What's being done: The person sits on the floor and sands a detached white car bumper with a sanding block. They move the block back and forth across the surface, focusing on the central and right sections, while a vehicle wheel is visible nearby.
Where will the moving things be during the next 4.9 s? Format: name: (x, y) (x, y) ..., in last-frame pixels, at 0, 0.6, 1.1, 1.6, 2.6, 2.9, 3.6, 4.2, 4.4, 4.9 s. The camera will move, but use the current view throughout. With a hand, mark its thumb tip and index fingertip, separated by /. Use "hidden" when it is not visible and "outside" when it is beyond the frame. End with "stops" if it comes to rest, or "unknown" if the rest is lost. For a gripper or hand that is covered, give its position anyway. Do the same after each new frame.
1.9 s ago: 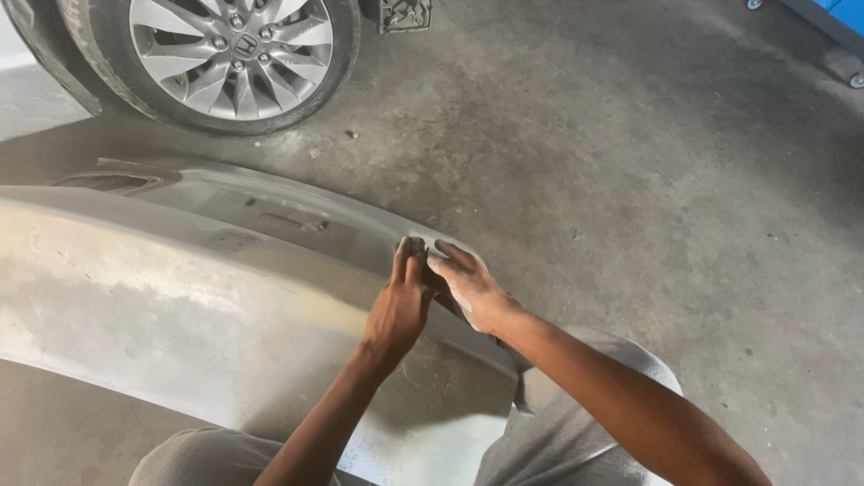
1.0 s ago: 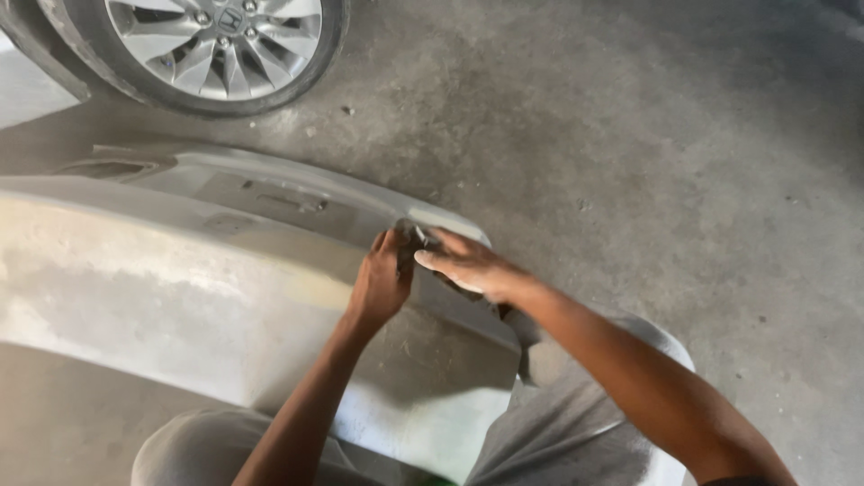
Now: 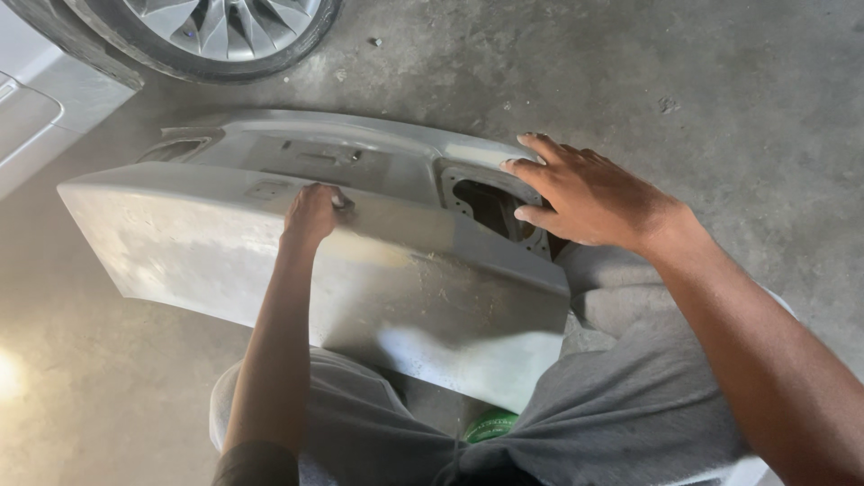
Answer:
small grey sanding block: (337, 203) (338, 207) (365, 213) (349, 212) (358, 212) (364, 209) (300, 194) (328, 194) (448, 219) (438, 216)
left hand: (340, 206)/(343, 194) (339, 212)/(342, 201) (376, 215)/(373, 213) (374, 214)/(374, 212) (362, 217)/(364, 209) (378, 206)/(378, 205) (334, 195)/(327, 188) (339, 179)/(348, 180) (435, 219)/(440, 214) (427, 208)/(430, 210)
right hand: (525, 211)/(517, 165) (517, 221)/(500, 174) (522, 230)/(504, 186) (517, 229)/(503, 187) (529, 231)/(514, 195) (518, 230)/(503, 192) (526, 228)/(510, 193) (531, 228)/(514, 193) (514, 226)/(495, 194) (506, 225)/(487, 193)

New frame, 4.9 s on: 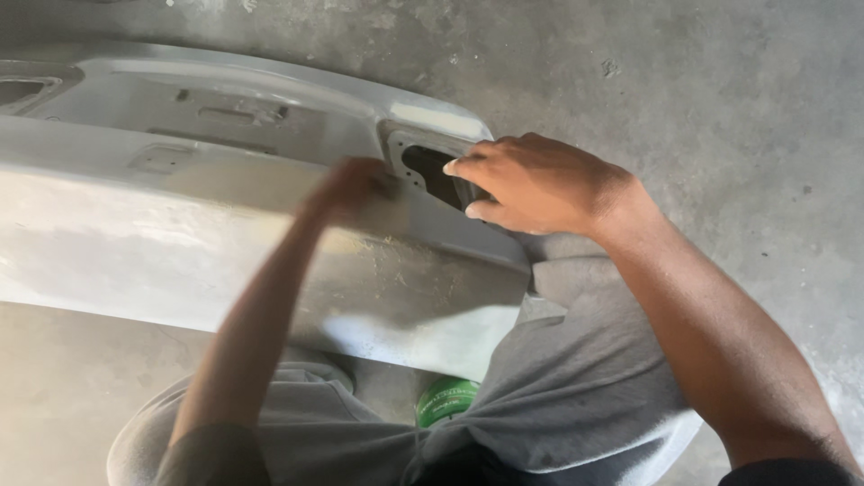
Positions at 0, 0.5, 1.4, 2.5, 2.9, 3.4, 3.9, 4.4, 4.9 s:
small grey sanding block: (383, 185) (393, 191) (370, 181) (381, 197) (409, 224) (409, 219) (416, 227) (327, 163) (243, 206)
left hand: (370, 176)/(373, 178) (382, 183)/(381, 177) (396, 195)/(396, 191) (386, 203)/(398, 200) (381, 208)/(400, 201) (387, 209)/(401, 201) (395, 206)/(403, 204) (326, 175)/(333, 161) (235, 213)/(232, 202)
right hand: (481, 209)/(455, 171) (476, 209)/(454, 172) (485, 210)/(466, 168) (489, 211)/(469, 171) (492, 209)/(474, 169) (484, 209)/(465, 166) (488, 205)/(470, 165) (480, 188)/(474, 154) (441, 236)/(416, 196)

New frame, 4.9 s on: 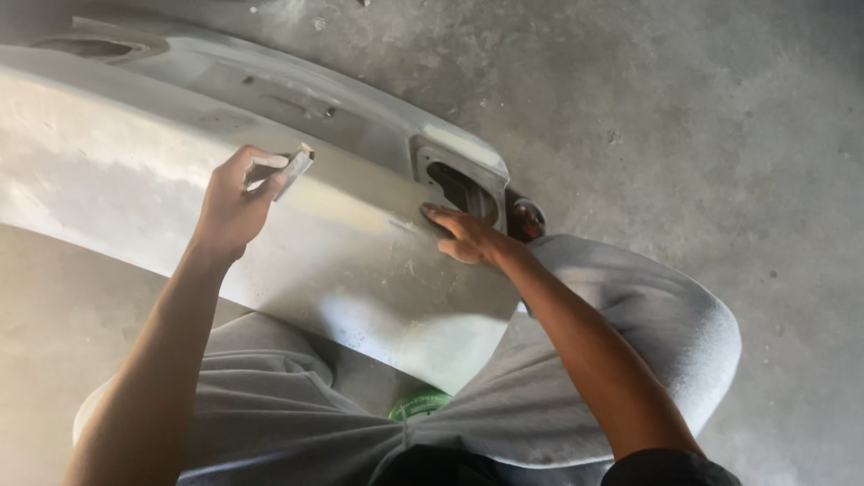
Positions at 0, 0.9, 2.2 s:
small grey sanding block: (290, 173) (257, 152) (183, 92)
left hand: (282, 177)/(281, 167) (248, 165)/(245, 151) (177, 108)/(174, 95)
right hand: (448, 245)/(432, 207) (448, 233)/(429, 209) (284, 130)/(251, 122)

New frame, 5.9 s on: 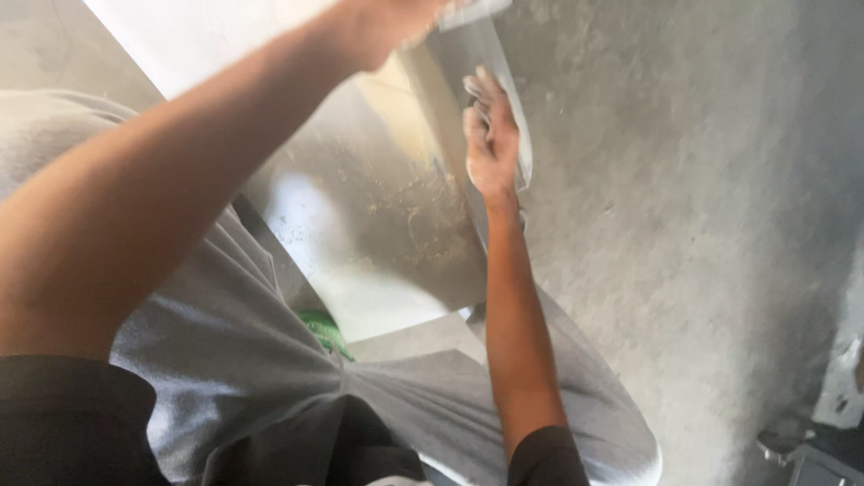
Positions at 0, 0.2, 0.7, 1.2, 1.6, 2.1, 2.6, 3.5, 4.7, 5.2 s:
small grey sanding block: (470, 11) (473, 66) (463, 48) (463, 106) (458, 102) (452, 98) (437, 89) (428, 94) (423, 77) (431, 103)
left hand: (460, 33)/(471, 34) (469, 60)/(478, 57) (464, 38)/(456, 14) (335, 38)/(327, 41) (311, 82)/(302, 75) (307, 84)/(300, 79) (297, 106)/(284, 62) (299, 105)/(294, 61) (298, 110)/(295, 65) (293, 111)/(292, 64)
right hand: (473, 106)/(470, 77) (474, 86)/(487, 63) (473, 79)/(480, 67) (454, 100)/(462, 93) (450, 94)/(456, 90) (443, 94)/(453, 90) (428, 94)/(437, 94) (420, 91)/(430, 91) (421, 85)/(427, 84) (425, 98)/(430, 93)

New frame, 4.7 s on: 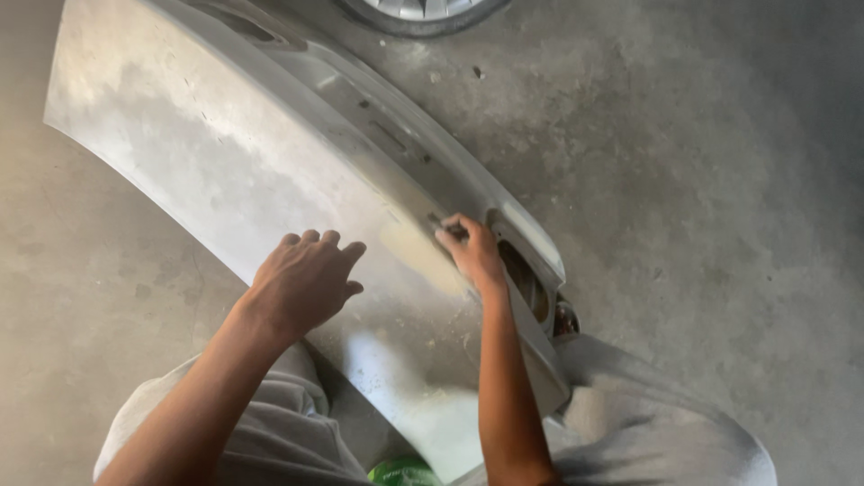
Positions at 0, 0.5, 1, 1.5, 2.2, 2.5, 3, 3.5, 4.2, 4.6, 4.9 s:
small grey sanding block: (444, 227) (456, 242) (447, 229) (425, 225) (443, 226) (443, 228) (440, 223) (434, 235) (443, 224) (455, 242) (463, 249)
left hand: (360, 287)/(353, 257) (357, 289)/(351, 257) (373, 277)/(382, 219) (378, 269)/(385, 207) (374, 264)/(389, 209) (376, 262)/(392, 209) (380, 260)/(394, 210) stops
right hand: (444, 233)/(449, 231) (450, 241)/(454, 235) (442, 236)/(448, 228) (435, 234)/(442, 223) (437, 231)/(447, 218) (440, 234)/(449, 219) (441, 239)/(449, 230) (440, 240)/(446, 232) (442, 237)/(447, 226) (449, 244)/(454, 234) (456, 248)/(465, 236)

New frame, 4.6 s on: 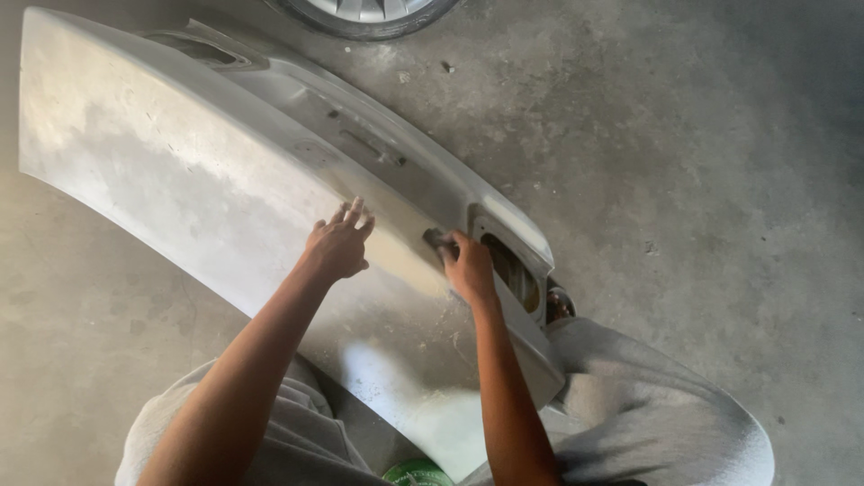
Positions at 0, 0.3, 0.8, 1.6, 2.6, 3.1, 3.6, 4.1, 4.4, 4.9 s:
small grey sanding block: (439, 242) (448, 247) (451, 242) (456, 261) (456, 248) (467, 247) (470, 244) (469, 244) (470, 244) (470, 252)
left hand: (366, 266)/(372, 215) (368, 263)/(372, 211) (365, 267)/(373, 213) (364, 260)/(372, 212) (398, 247)/(378, 223) outside unknown
right hand: (433, 244)/(437, 233) (440, 247)/(449, 234) (451, 256)/(460, 243) (460, 263)/(464, 254) (458, 252)/(463, 245) (467, 254)/(473, 243) (472, 252)/(474, 243) (472, 251)/(473, 243) (472, 252)/(473, 244) (477, 266)/(480, 255)

